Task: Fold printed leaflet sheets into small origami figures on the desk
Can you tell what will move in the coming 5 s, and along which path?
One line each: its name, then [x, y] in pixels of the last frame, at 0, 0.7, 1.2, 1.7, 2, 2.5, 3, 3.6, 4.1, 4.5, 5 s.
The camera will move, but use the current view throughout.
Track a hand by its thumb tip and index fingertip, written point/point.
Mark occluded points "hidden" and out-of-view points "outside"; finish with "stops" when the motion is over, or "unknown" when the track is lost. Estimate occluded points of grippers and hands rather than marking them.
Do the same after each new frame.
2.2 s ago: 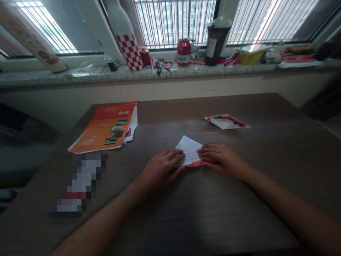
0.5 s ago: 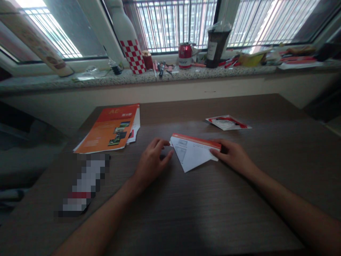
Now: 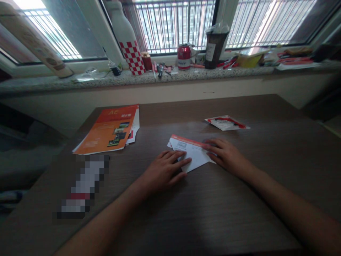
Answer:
white and red folded leaflet sheet: [191, 152] [189, 156] [191, 155] [190, 153] [190, 153] [190, 151] [190, 151] [190, 156] [193, 159] stops
left hand: [185, 174]/[193, 161] [184, 168]/[187, 154] [190, 182]/[191, 153] [181, 173]/[185, 162] [178, 168]/[185, 161] [179, 163]/[181, 158] [179, 159]/[186, 156] [180, 166]/[190, 161] [190, 183]/[198, 168] [195, 185]/[200, 169] [196, 184]/[201, 165]
right hand: [209, 154]/[202, 149] [201, 184]/[189, 173] [207, 160]/[210, 162] [209, 165]/[202, 154] [209, 166]/[203, 157] [208, 155]/[205, 154] [205, 155]/[199, 154] [207, 154]/[201, 151] [207, 156]/[198, 148] [207, 167]/[197, 161] [206, 164]/[196, 159]

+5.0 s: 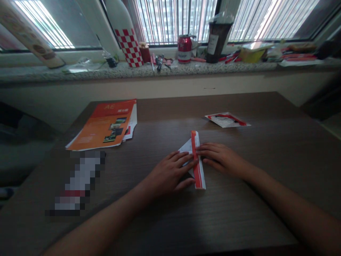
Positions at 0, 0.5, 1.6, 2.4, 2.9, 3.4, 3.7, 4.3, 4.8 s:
right hand: [205, 162]/[195, 157] [202, 155]/[193, 142] stops

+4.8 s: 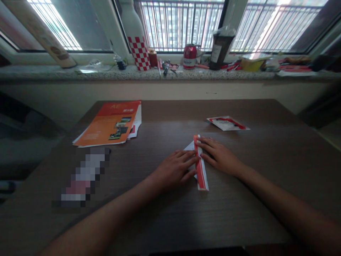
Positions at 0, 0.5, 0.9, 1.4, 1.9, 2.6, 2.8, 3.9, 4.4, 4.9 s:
white and red folded leaflet sheet: [197, 160] [196, 159] [197, 159] [197, 160] [196, 160] [192, 153] stops
left hand: [198, 172]/[201, 160] [198, 171]/[201, 159] [198, 172]/[201, 160] [198, 172]/[201, 160] [197, 172]/[201, 160] [192, 164]/[195, 153] [192, 164]/[196, 153] [194, 166]/[196, 153] [195, 170]/[196, 153] [195, 170]/[195, 152]
right hand: [202, 156]/[194, 144] [205, 151]/[205, 151] [203, 151]/[205, 152] [201, 136]/[202, 137] [202, 132]/[203, 134] [198, 147]/[199, 146] [199, 149]/[200, 148] [202, 175]/[205, 172] [203, 180]/[205, 173] [210, 184]/[199, 175]

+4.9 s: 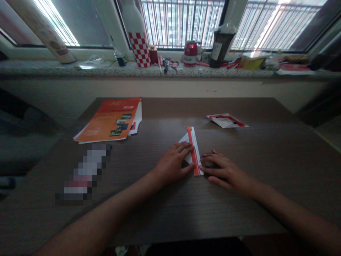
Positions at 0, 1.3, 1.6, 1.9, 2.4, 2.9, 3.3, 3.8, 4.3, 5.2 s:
white and red folded leaflet sheet: [191, 150] [189, 148] [189, 148] [189, 147] [191, 147] [192, 143] [197, 142] [196, 142] [188, 149] [191, 148]
left hand: [195, 166]/[195, 149] [186, 162]/[189, 154] [185, 159]/[189, 155] [184, 158]/[189, 154] [185, 155]/[187, 153] [183, 149]/[185, 148] [186, 151]/[189, 148] [183, 155]/[190, 151] [176, 148]/[181, 146] [177, 149]/[182, 147]
right hand: [210, 179]/[198, 170] [200, 156]/[193, 150] [200, 156]/[194, 152] [200, 156]/[194, 152] [201, 153]/[196, 150] [198, 161]/[190, 152] [196, 157]/[191, 151] [199, 155]/[193, 152] [200, 155]/[196, 154] [204, 150]/[201, 149]

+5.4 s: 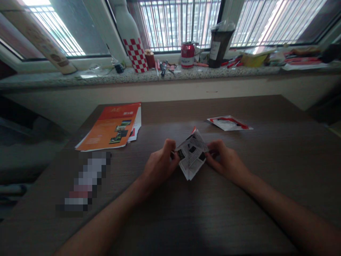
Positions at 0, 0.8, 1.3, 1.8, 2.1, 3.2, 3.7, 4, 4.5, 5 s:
left hand: [175, 154]/[177, 149] [176, 155]/[180, 153] [174, 158]/[180, 155] [178, 164]/[185, 159] [180, 166]/[187, 159] [188, 170]/[194, 162] [189, 172]/[190, 165] [189, 172]/[189, 166] [189, 172]/[190, 166] [188, 172]/[192, 164]
right hand: [206, 156]/[207, 150] [210, 152]/[203, 148] [211, 153]/[203, 151] [210, 157]/[203, 154] [211, 160]/[202, 154] [207, 167]/[194, 162] [197, 167]/[196, 166] [196, 167]/[196, 167] [195, 168]/[198, 168] [202, 169]/[196, 167]

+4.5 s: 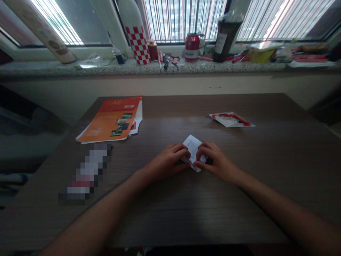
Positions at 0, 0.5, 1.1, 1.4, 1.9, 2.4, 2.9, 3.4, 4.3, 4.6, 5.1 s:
white and red folded leaflet sheet: [194, 153] [194, 153] [194, 152] [195, 151] [193, 150] [194, 156] [195, 159] [195, 155] [194, 145] [194, 145] [194, 148]
left hand: [189, 166]/[190, 160] [189, 166]/[193, 159] [187, 162]/[192, 159] [186, 158]/[190, 153] [180, 146]/[182, 141] [182, 149]/[185, 145] [185, 160]/[194, 157] [187, 161]/[194, 155] [185, 157]/[193, 152] [186, 160]/[194, 152] [187, 161]/[193, 151]
right hand: [195, 163]/[198, 162] [202, 164]/[196, 161] [206, 165]/[199, 158] [208, 156]/[203, 150] [209, 149]/[205, 147] [204, 149]/[201, 146] [202, 149]/[200, 147] [200, 155]/[196, 150] [203, 155]/[197, 146] [204, 156]/[196, 145] [206, 156]/[194, 150]

